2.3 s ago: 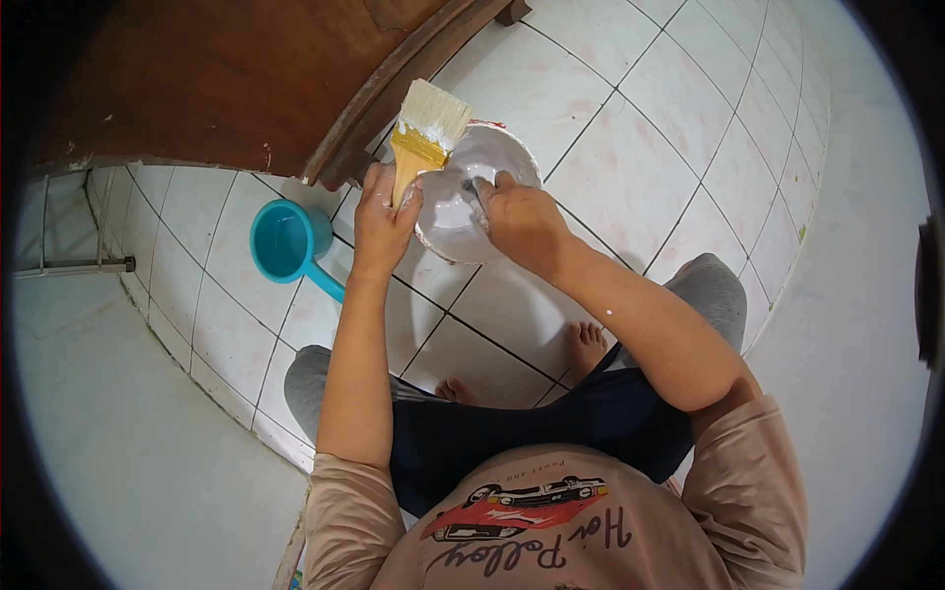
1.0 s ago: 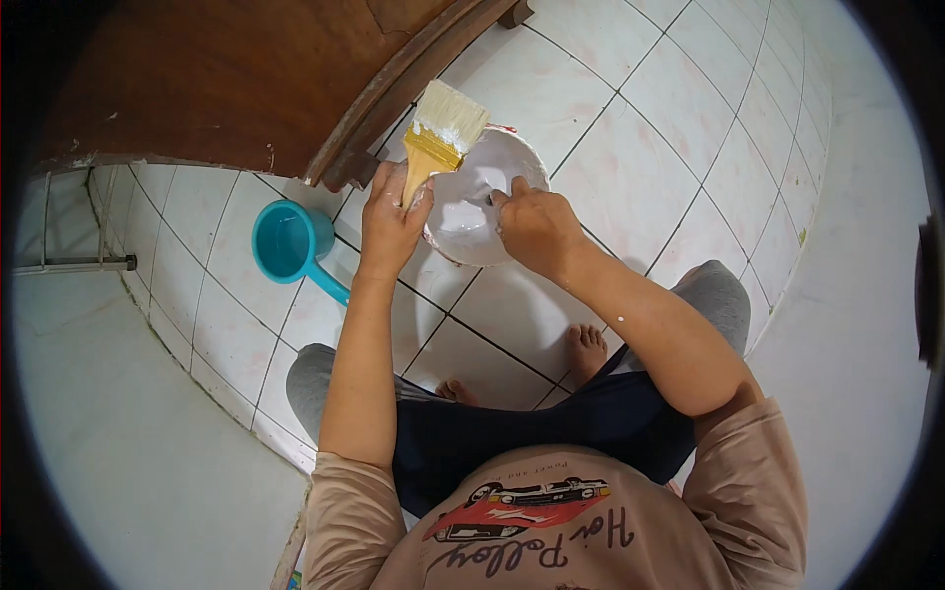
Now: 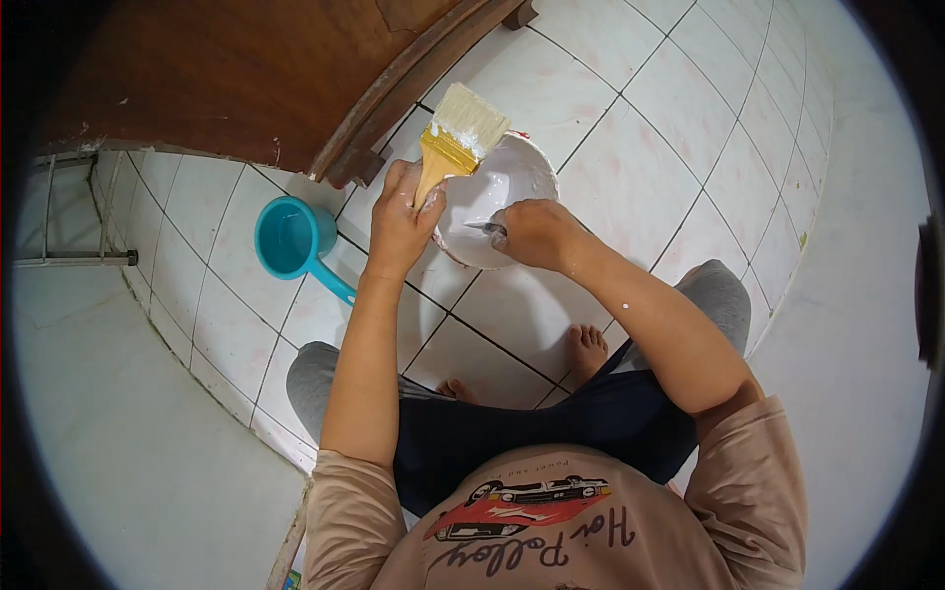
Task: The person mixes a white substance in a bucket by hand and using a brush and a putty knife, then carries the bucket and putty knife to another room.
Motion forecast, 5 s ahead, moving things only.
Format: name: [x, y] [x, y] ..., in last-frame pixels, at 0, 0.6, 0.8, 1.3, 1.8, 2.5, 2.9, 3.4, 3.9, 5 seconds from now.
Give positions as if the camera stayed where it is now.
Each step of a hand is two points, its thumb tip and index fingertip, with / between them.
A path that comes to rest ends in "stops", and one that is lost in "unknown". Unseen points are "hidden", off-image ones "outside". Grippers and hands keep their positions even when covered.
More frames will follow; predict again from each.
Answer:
white plastic bucket: [493, 201] [495, 202] [494, 202] [493, 201] [495, 199] [493, 198] [493, 197] [495, 198] [514, 203] [515, 204]
putty knife with dark handle: [487, 227] [480, 221] [500, 211] [502, 180] [479, 226] [484, 208] [490, 208] [523, 191] [520, 207] [500, 218]
left hand: [441, 189]/[434, 165] [444, 191]/[437, 164] [445, 189]/[437, 164] [446, 190]/[437, 166] [440, 188]/[432, 170] [438, 185]/[430, 170] [438, 184]/[431, 171] [444, 186]/[437, 173] [458, 189]/[453, 181] [459, 190]/[449, 180]
right hand: [499, 238]/[511, 232] [490, 234]/[494, 219] [505, 222]/[519, 217] [514, 199]/[523, 189] [488, 238]/[494, 226] [504, 227]/[496, 212] [511, 226]/[503, 208] [524, 209]/[535, 201] [525, 214]/[535, 211] [510, 223]/[516, 214]

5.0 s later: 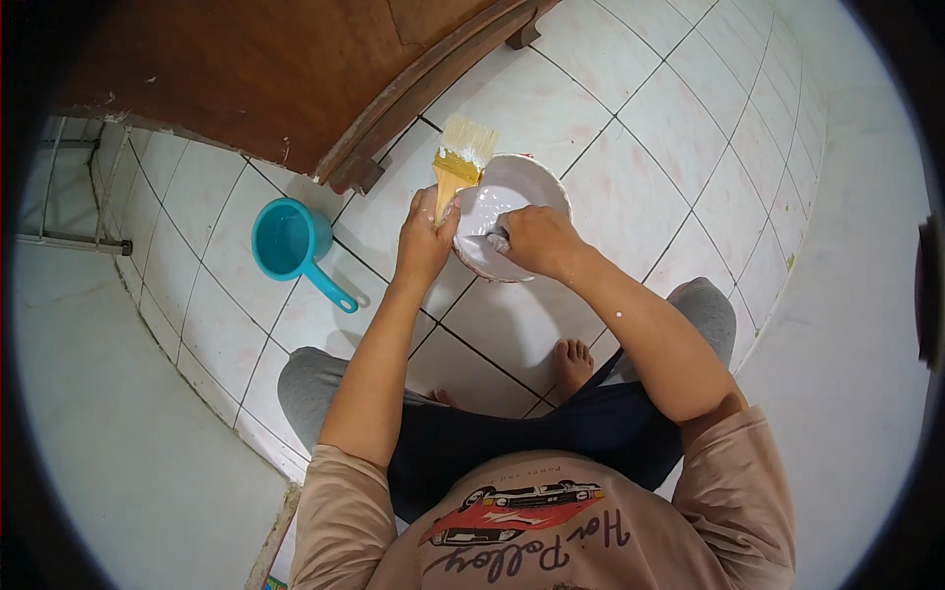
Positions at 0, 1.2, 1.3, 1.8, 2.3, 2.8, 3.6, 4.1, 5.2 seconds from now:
wide paintbrush with wooden handle: [456, 168] [449, 164] [444, 161] [402, 255] [282, 306] [275, 300] [276, 362] [360, 305] [463, 265]
putty knife with dark handle: [495, 232] [516, 208] [516, 207] [527, 211] [528, 209] [535, 223] [535, 215] [536, 214] [543, 208]
teal plastic water dipper: [288, 240] [288, 240] [288, 240] [288, 240] [288, 240] [289, 252] [341, 277] [421, 236] [436, 199]
left hand: [456, 202]/[447, 192] [452, 197]/[442, 189] [449, 196]/[439, 188] [379, 284]/[379, 271] [315, 295]/[319, 303] [315, 291]/[311, 309] [338, 370]/[313, 387] [405, 346]/[378, 348] [439, 321]/[429, 309]
right hand: [504, 236]/[510, 228] [524, 216]/[537, 210] [525, 213]/[540, 209] [541, 206]/[557, 200] [551, 203]/[564, 198] [558, 218]/[571, 215] [552, 214]/[565, 204] stops

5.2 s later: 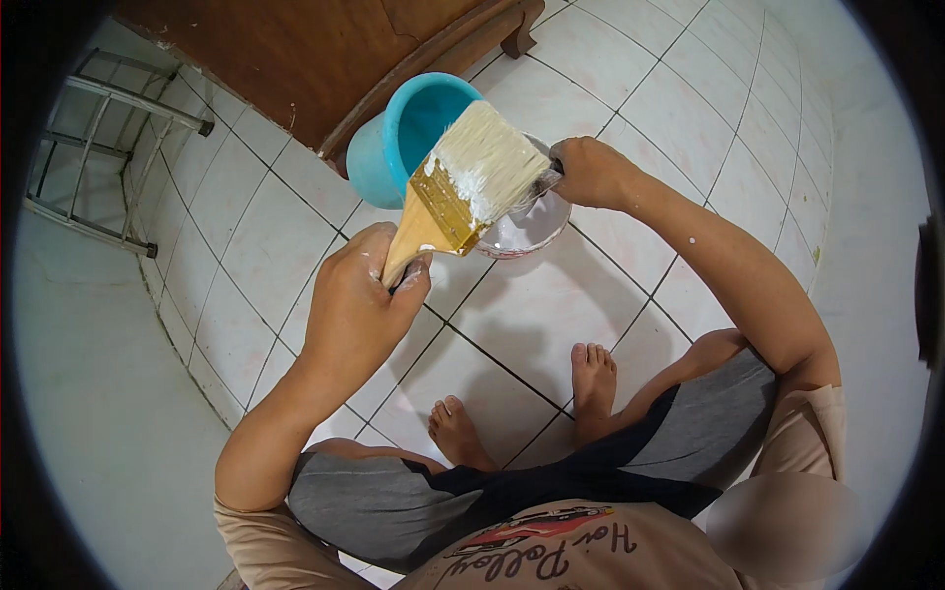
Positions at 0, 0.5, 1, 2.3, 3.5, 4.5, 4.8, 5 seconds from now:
wide paintbrush with wooden handle: [446, 205] [431, 197] [264, 286] [308, 276] [418, 155] [422, 175] stops
white plastic bucket: [521, 206] [521, 206] [521, 206] [521, 206] [486, 213] [486, 221] stops
putty knife with dark handle: [542, 183] [535, 186] [533, 188] [527, 173] [488, 192] [501, 226] [504, 223] [486, 231]
teal plastic water dipper: [418, 142] [417, 138] [361, 201] [312, 244] stops
left hand: [421, 264]/[411, 255] [419, 265]/[406, 261] [329, 309]/[296, 322] [331, 286]/[330, 291] [441, 204]/[426, 198] [434, 222]/[425, 203] stops
right hand: [548, 186]/[565, 177] [545, 185]/[564, 174] [545, 183]/[562, 176] [532, 177]/[537, 168] [517, 215]/[497, 194] [522, 235]/[523, 222] [519, 236]/[525, 225] [506, 240]/[513, 230]

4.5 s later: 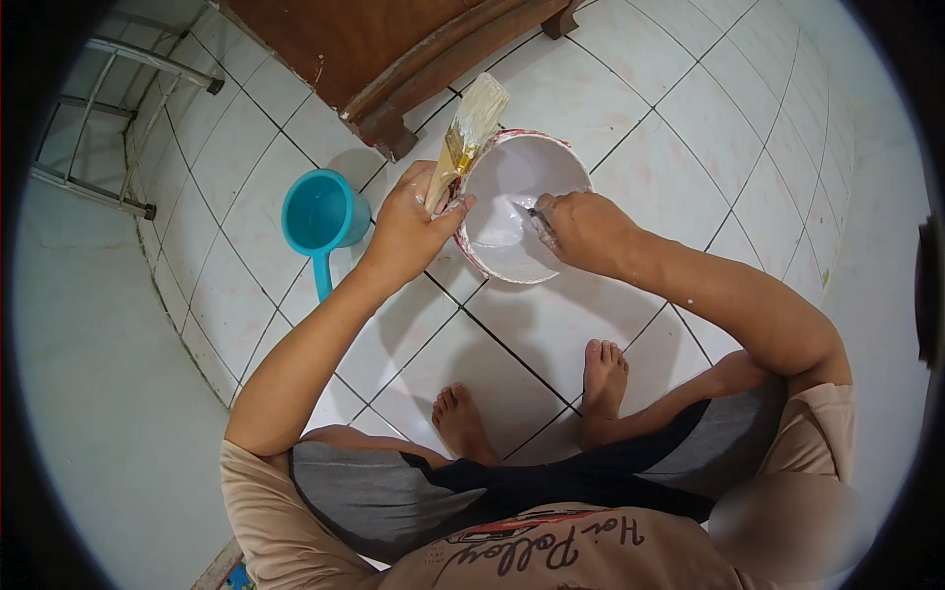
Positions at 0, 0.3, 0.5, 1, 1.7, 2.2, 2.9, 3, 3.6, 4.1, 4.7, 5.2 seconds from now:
wide paintbrush with wooden handle: [459, 149] [459, 152] [462, 154] [465, 156] [460, 158] [471, 164] [483, 165] [485, 158] [489, 163] [484, 169] [473, 174] [474, 171]
putty knife with dark handle: [534, 212] [538, 210] [518, 216] [543, 192] [527, 187] [523, 232] [534, 198] [536, 179] [516, 222] [518, 231] [520, 243] [529, 230]
right hand: [557, 225]/[557, 211] [553, 226]/[559, 214] [539, 228]/[546, 218] [565, 217]/[566, 203] [559, 215]/[545, 194] [542, 244]/[544, 233] [555, 209]/[556, 197] [558, 200]/[557, 186] [532, 235]/[541, 223] [567, 196]/[562, 193] [540, 252]/[545, 244] [560, 236]/[558, 228]

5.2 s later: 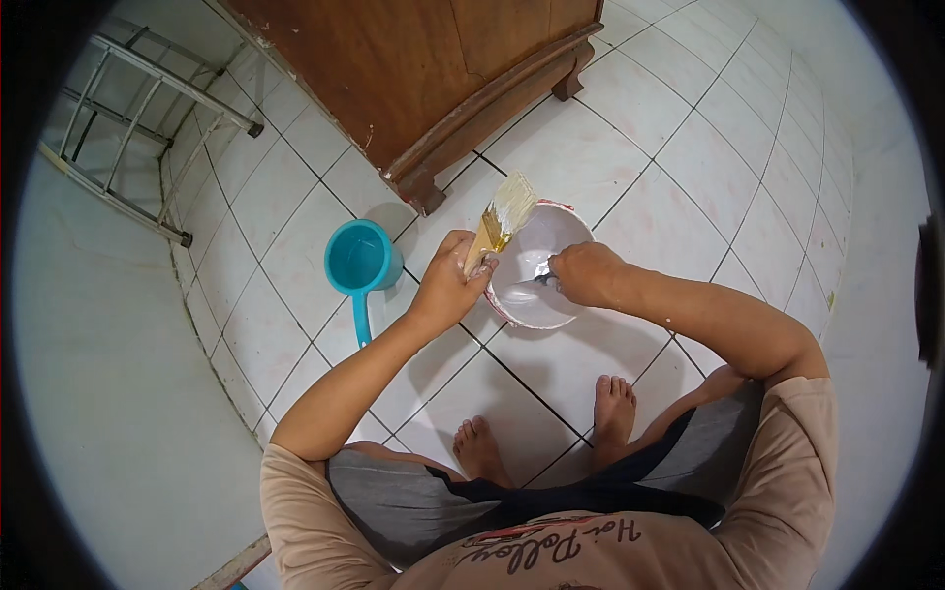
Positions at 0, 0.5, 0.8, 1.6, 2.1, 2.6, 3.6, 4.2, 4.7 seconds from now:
putty knife with dark handle: [542, 277] [554, 245] [541, 283] [549, 235] [546, 272] [550, 251] [532, 241] [547, 252] [531, 284]
right hand: [568, 282]/[567, 274] [575, 264]/[572, 258] [563, 296]/[563, 288] [574, 252]/[567, 240] [571, 290]/[569, 281] [573, 268]/[571, 263] [554, 259]/[549, 252] [562, 271]/[565, 262] [546, 295]/[551, 287]

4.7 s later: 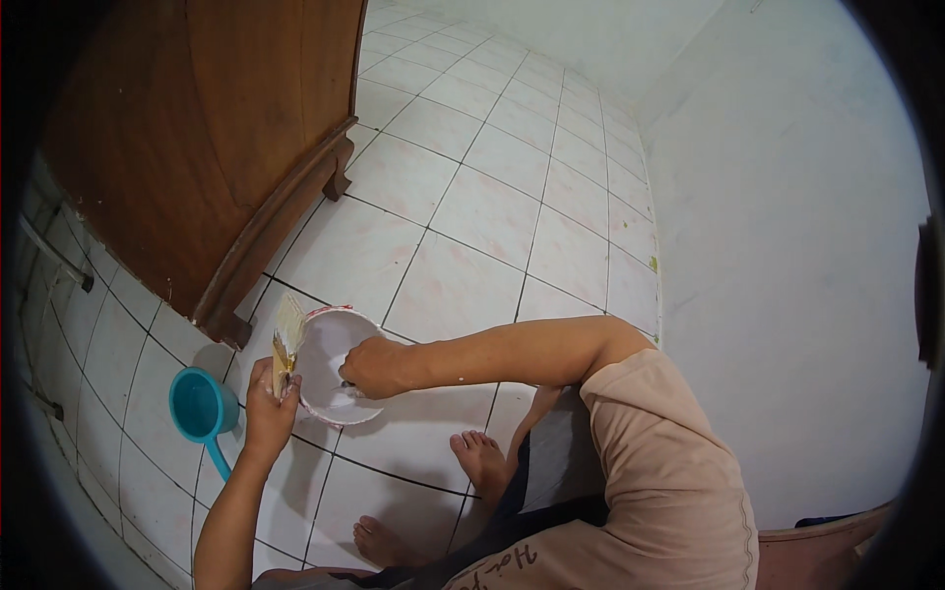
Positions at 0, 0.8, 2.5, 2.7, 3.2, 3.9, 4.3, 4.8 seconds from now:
wide paintbrush with wooden handle: [283, 351] [288, 348] [269, 322] [272, 322] [283, 349] [294, 355] [288, 352] [299, 357]
white plastic bucket: [341, 366] [335, 366] [321, 349] stops
putty knife with dark handle: [347, 382] [354, 365] [341, 327] [342, 320] [347, 313] [350, 303] [351, 301] [346, 312]
left hand: [296, 380]/[291, 367] [296, 379]/[288, 365] [280, 358]/[271, 354] [278, 353]/[264, 364] [285, 375]/[249, 375] [294, 377]/[269, 377] [292, 375]/[266, 380] [303, 376]/[281, 379]
right hand: [363, 387]/[365, 378] [374, 366]/[375, 359] [360, 301]/[373, 309] [364, 299]/[372, 304] [361, 293]/[372, 294] [364, 284]/[377, 285] [367, 279]/[380, 281] [359, 291]/[373, 290]

